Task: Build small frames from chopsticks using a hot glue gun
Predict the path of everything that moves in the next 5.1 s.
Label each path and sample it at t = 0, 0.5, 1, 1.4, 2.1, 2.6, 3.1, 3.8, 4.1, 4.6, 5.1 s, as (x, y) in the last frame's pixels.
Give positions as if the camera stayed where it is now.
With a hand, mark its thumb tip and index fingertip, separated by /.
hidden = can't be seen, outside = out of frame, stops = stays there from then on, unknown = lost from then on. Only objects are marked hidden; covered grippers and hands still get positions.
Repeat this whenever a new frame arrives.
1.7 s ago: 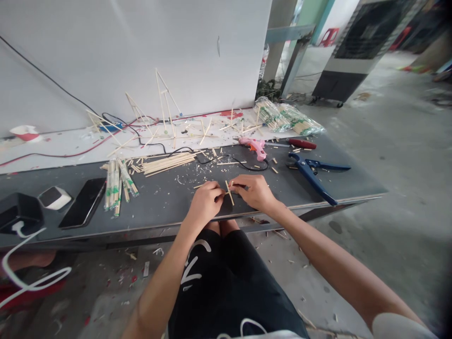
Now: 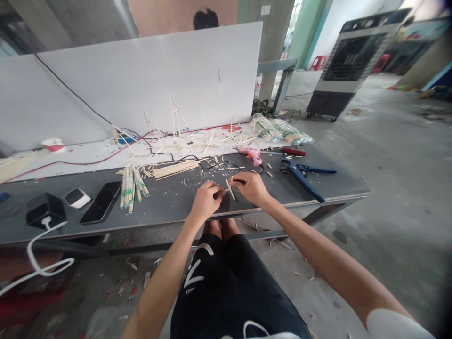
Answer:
pink hot glue gun: (252, 153) (252, 153) (252, 153) (252, 153) (252, 153) (252, 153) (252, 153) (267, 132) (265, 145) (251, 171) (248, 173)
short chopstick piece: hidden hidden hidden hidden hidden hidden (201, 187) (205, 181) (210, 182) (212, 183) (215, 184)
left hand: (223, 192)/(226, 192) (222, 191)/(226, 194) (223, 191)/(227, 194) (224, 188)/(227, 190) (223, 185)/(228, 187) (223, 185)/(228, 187) (197, 182)/(199, 182) (206, 181)/(208, 180) (213, 182)/(212, 183) (214, 183)/(214, 186) (215, 185)/(215, 187)
right hand: (232, 183)/(229, 185) (231, 185)/(229, 187) (232, 185)/(229, 188) (232, 180)/(229, 184) (231, 178)/(229, 182) (231, 178)/(229, 182) (255, 158)/(259, 160) (265, 150)/(265, 149) (255, 162)/(258, 158) (241, 182)/(238, 176) (245, 182)/(240, 180)

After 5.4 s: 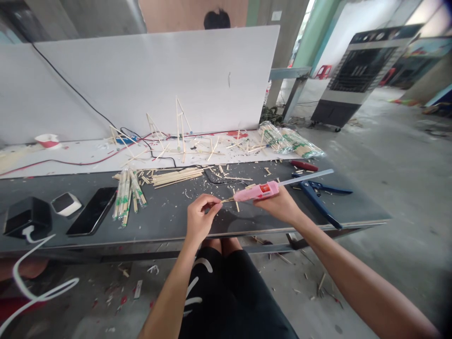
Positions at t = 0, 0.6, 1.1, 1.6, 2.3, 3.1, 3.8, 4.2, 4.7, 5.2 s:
pink hot glue gun: (260, 191) (265, 170) (266, 160) (258, 177) (254, 185) (256, 172) (263, 163) stops
short chopstick piece: (222, 202) (219, 198) (214, 198) (216, 200) (218, 200) (217, 200) (214, 198) (226, 205) (208, 202) (236, 209)
left hand: (222, 202)/(221, 205) (218, 200)/(220, 200) (214, 197)/(218, 198) (218, 200)/(218, 201) (219, 201)/(218, 202) (217, 201)/(219, 200) (215, 197)/(215, 197) (227, 208)/(225, 207) (211, 204)/(207, 201) (239, 213)/(229, 211)
right hand: (256, 201)/(249, 197) (254, 183)/(261, 185) (257, 165)/(263, 167) (250, 191)/(248, 182) (251, 196)/(246, 191) (249, 185)/(251, 182) (251, 176)/(251, 177) (227, 209)/(228, 213) (332, 182)/(326, 184) (241, 213)/(237, 214)

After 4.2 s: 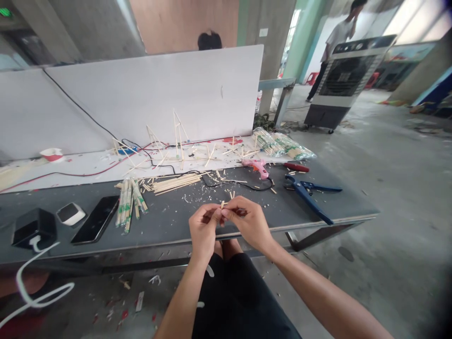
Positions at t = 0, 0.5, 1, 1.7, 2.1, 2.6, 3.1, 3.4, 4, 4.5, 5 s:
short chopstick piece: (222, 206) (206, 204) (231, 209) (248, 195) (239, 199) stops
left hand: (222, 209)/(221, 209) (208, 206)/(205, 204) (233, 213)/(225, 211) (222, 203)/(223, 204) (228, 200)/(229, 201) (228, 199)/(231, 202) (227, 199)/(231, 201) (227, 200)/(231, 202) (229, 199)/(233, 202) (234, 202)/(234, 191) (238, 207)/(235, 197)
right hand: (223, 210)/(223, 214) (316, 180)/(311, 182) (235, 213)/(232, 214) (251, 196)/(248, 198) (244, 197)/(243, 201) (243, 197)/(243, 202) (242, 197)/(243, 202) (242, 197)/(243, 202) (240, 197)/(241, 202) stops

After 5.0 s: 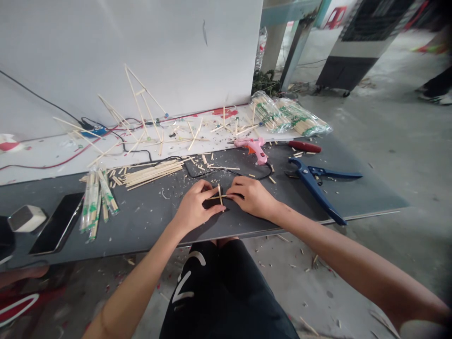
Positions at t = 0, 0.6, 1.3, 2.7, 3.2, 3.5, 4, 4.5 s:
small crossed chopstick frame: (220, 196) (219, 197) (218, 198) (215, 205) (217, 203) stops
left hand: (224, 206)/(222, 192) (212, 197)/(218, 199) (212, 197)/(219, 202) (210, 199)/(218, 201) (210, 199)/(218, 200) (219, 202)/(222, 196) (222, 205)/(223, 198) (215, 200)/(220, 198)
right hand: (230, 193)/(226, 197) (229, 193)/(227, 198) (228, 194)/(226, 199) (215, 192)/(213, 192) (224, 193)/(221, 192) (229, 195)/(225, 198) stops

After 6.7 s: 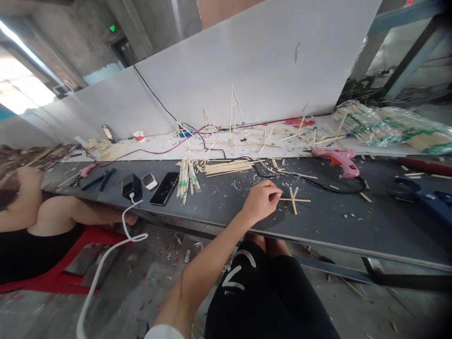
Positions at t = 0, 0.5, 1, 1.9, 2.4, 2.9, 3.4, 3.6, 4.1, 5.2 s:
small crossed chopstick frame: (292, 200) (293, 200) (292, 197) (294, 196) (296, 195) (296, 194) (295, 196) (294, 195) (298, 194) (283, 188)
short chopstick piece: (302, 201) (303, 201) (302, 199) (300, 197) (302, 197) (302, 196) (301, 197) (300, 196) (308, 195) (292, 195)
left hand: (280, 193)/(285, 196) (279, 193)/(285, 196) (280, 193)/(286, 193) (284, 194)/(291, 200) (298, 201)/(299, 186) (300, 203)/(301, 191) (299, 204)/(301, 192) (299, 204)/(301, 192) (298, 192)/(298, 185) (277, 179)/(274, 176)

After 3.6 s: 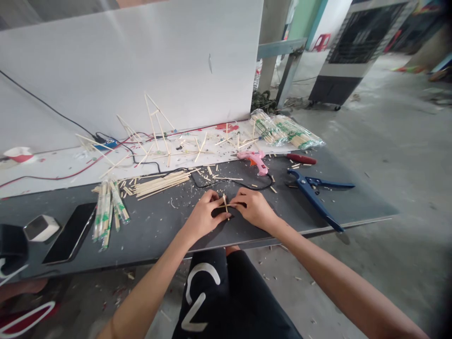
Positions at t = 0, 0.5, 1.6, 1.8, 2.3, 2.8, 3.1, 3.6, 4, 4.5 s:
small crossed chopstick frame: (225, 205) (225, 207) (203, 213) (199, 215) (189, 217) (187, 217) (174, 211) (187, 216) (210, 209) (207, 208)
short chopstick piece: (230, 205) (233, 206) (211, 218) (207, 218) hidden hidden hidden hidden hidden hidden
left hand: (229, 214)/(230, 201) (225, 205)/(225, 197) (194, 208)/(194, 201) (187, 208)/(188, 201) (176, 208)/(179, 201) (174, 208)/(177, 202) (162, 203)/(165, 199) (183, 208)/(184, 208) (212, 198)/(211, 204) (202, 206)/(203, 202)
right hand: (235, 203)/(230, 206) (243, 195)/(233, 194) (209, 227)/(206, 216) (212, 218)/(214, 221) (226, 214)/(222, 196) (204, 226)/(207, 231) (273, 196)/(273, 207) (270, 209)/(257, 201) (244, 204)/(236, 202) (222, 204)/(217, 202)

